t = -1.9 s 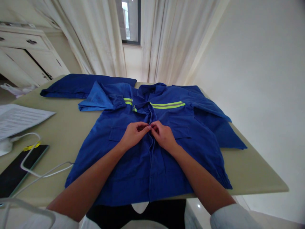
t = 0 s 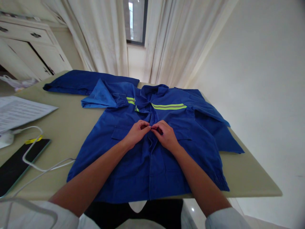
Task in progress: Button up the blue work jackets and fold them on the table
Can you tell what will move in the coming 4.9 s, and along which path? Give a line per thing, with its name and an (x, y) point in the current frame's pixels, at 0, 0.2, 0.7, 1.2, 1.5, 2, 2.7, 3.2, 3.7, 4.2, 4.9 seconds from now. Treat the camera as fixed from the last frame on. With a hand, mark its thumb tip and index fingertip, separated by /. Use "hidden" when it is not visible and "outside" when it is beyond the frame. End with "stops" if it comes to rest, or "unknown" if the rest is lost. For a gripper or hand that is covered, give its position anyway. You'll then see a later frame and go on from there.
left hand: (151, 127)/(150, 126) (152, 130)/(153, 127) (149, 125)/(151, 125) (151, 115)/(152, 113) (152, 114)/(152, 114) (151, 114)/(152, 114) (151, 115)/(152, 115) (151, 115)/(151, 112) stops
right hand: (153, 129)/(152, 128) (157, 123)/(154, 121) (152, 122)/(151, 120) (158, 118)/(156, 115) (156, 117)/(153, 114) (157, 116)/(153, 114) (154, 116)/(154, 114) stops

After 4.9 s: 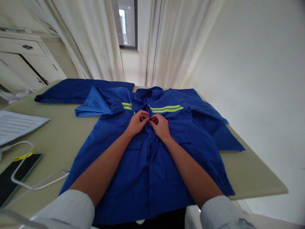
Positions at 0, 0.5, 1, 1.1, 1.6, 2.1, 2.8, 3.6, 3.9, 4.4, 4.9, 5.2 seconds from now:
blue work jacket with reflective stripes: (150, 132) (150, 132) (150, 132) (150, 134) (153, 146) (152, 143) (152, 144) stops
left hand: (149, 118)/(148, 115) (143, 117)/(144, 114) (133, 153)/(131, 137) (122, 173)/(119, 151) (129, 156)/(128, 150) (144, 116)/(143, 111) (146, 115)/(150, 114) stops
right hand: (149, 121)/(151, 119) (151, 121)/(151, 119) (166, 143)/(166, 133) (177, 168)/(175, 149) (174, 163)/(175, 150) (154, 116)/(154, 111) (152, 112)/(154, 108) (150, 115)/(151, 110) (151, 116)/(151, 111) stops

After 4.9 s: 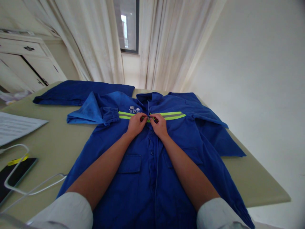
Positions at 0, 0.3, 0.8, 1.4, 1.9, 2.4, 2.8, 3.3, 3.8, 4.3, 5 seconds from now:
left hand: (146, 117)/(147, 117) (146, 117)/(148, 117) (147, 116)/(148, 116) (150, 115)/(150, 115) (152, 114)/(150, 113) (149, 113)/(151, 110) (149, 114)/(151, 113) (149, 113)/(151, 112) (151, 111)/(151, 111) (152, 112)/(151, 112) (149, 112)/(151, 111)
right hand: (151, 118)/(149, 116) (151, 118)/(149, 116) (151, 118)/(148, 115) (153, 115)/(151, 113) (153, 116)/(151, 114) (153, 114)/(152, 112) stops

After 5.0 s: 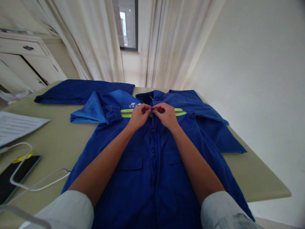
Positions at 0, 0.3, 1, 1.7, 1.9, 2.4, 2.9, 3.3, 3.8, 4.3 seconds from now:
blue work jacket with reflective stripes: (153, 146) (153, 146) (153, 146) (153, 146) (153, 146) (153, 146) (153, 147) (152, 141) (152, 138) (152, 138)
left hand: (150, 110)/(151, 109) (150, 111)/(152, 110) (152, 110)/(153, 110) (152, 109)/(153, 108) (152, 108)/(152, 107) (151, 108)/(152, 108) (148, 117)/(146, 110) (149, 117)/(144, 108) (140, 97)/(140, 90) (141, 90)/(140, 89)
right hand: (153, 110)/(152, 108) (153, 111)/(152, 109) (154, 111)/(153, 108) (154, 109)/(153, 107) (155, 109)/(154, 107) (154, 106)/(156, 105) (153, 111)/(150, 110) (148, 115)/(150, 108) (160, 97)/(161, 90) (156, 95)/(157, 92)

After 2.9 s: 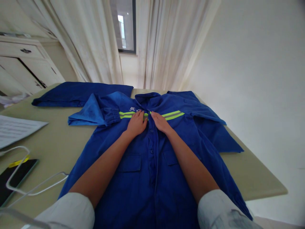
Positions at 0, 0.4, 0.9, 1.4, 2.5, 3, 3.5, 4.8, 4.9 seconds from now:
blue work jacket with reflective stripes: (152, 148) (151, 142) (150, 139) (151, 139) (151, 138) (151, 137) (153, 139) stops
left hand: (146, 118)/(144, 111) (148, 118)/(143, 110) (138, 98)/(138, 92) (140, 92)/(138, 91) (150, 111)/(154, 108) (115, 112)/(112, 111) (123, 102)/(116, 81) (113, 113)/(108, 114) (111, 115)/(109, 116)
right hand: (152, 112)/(148, 112) (147, 116)/(149, 110) (159, 99)/(159, 91) (154, 96)/(156, 93) (165, 110)/(155, 107) (145, 108)/(143, 110) (149, 83)/(148, 85) (181, 103)/(184, 103) (189, 103)/(193, 103)

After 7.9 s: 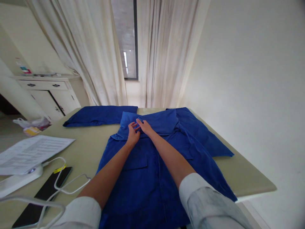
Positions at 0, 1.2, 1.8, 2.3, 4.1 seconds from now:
left hand: (138, 132)/(135, 123) (143, 114)/(146, 117) (134, 184)/(140, 173) (148, 207)/(152, 195) (72, 104)/(83, 97)

